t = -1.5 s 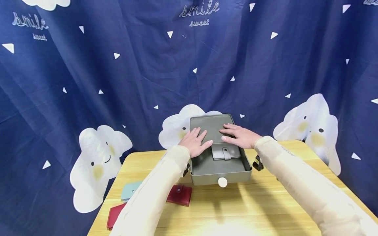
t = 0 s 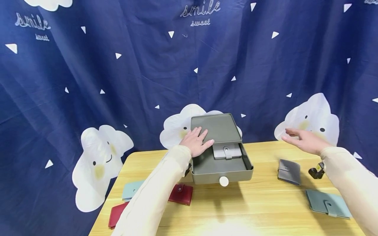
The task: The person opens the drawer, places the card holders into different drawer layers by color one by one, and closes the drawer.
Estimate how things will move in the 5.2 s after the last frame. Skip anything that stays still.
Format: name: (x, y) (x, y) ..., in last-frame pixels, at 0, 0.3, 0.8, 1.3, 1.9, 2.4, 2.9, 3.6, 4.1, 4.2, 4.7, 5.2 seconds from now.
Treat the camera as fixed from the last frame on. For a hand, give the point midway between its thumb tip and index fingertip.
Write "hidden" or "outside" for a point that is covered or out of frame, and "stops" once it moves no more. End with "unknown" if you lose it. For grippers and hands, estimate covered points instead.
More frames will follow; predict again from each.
gray card holder with snap strap: (289, 172) (289, 172) (289, 172) (289, 172) (289, 172) (289, 172) (284, 172) (276, 174) stops
right hand: (285, 134) (296, 137) (297, 146) (297, 161) (293, 172) (293, 173) (287, 173) (278, 171) (276, 173) (276, 173) (277, 169) (275, 168)

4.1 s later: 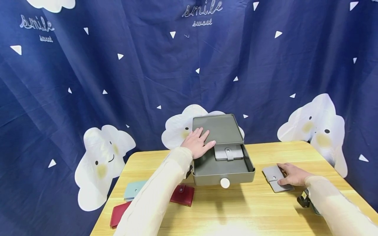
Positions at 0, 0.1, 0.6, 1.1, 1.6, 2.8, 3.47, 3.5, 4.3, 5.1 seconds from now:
gray card holder with snap strap: (277, 178) (277, 178) (278, 179) (277, 178) (276, 179) (277, 179) (276, 178) (277, 178) (271, 157) (262, 143)
right hand: (278, 175) (279, 175) (280, 171) (277, 169) (276, 170) (277, 171) (283, 172) (284, 172) (282, 156) (279, 146)

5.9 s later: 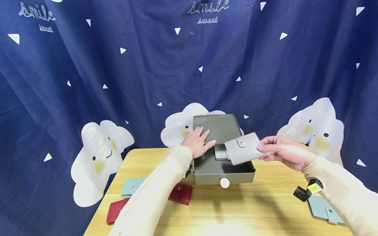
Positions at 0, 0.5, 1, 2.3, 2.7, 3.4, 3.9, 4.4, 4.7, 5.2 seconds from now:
gray card holder with snap strap: (245, 149) (240, 152) (235, 154) (217, 162) (213, 163) (211, 165) (210, 167) stops
right hand: (258, 149) (252, 151) (248, 152) (228, 162) (223, 163) (222, 167) stops

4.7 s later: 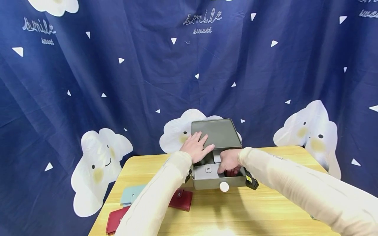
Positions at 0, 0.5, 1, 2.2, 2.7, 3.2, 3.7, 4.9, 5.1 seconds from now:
dark gray drawer with white knob: (223, 180) (223, 180) (223, 180) (223, 180) (223, 180) (223, 180) (223, 180) (225, 171) (225, 170)
right hand: (221, 174) (222, 172) (223, 167) (234, 187) (233, 193) (230, 201) (222, 197) (220, 190) (219, 189)

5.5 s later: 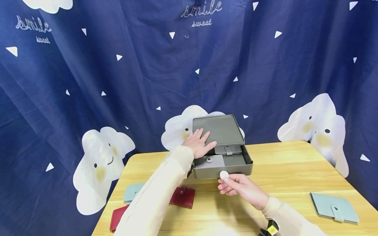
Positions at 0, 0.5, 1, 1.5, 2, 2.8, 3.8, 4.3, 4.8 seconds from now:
dark gray drawer with white knob: (225, 165) (224, 160) (222, 155) (220, 151) stops
right hand: (220, 182) (219, 175) (218, 167) (216, 160) (216, 159) (217, 165) (220, 169) stops

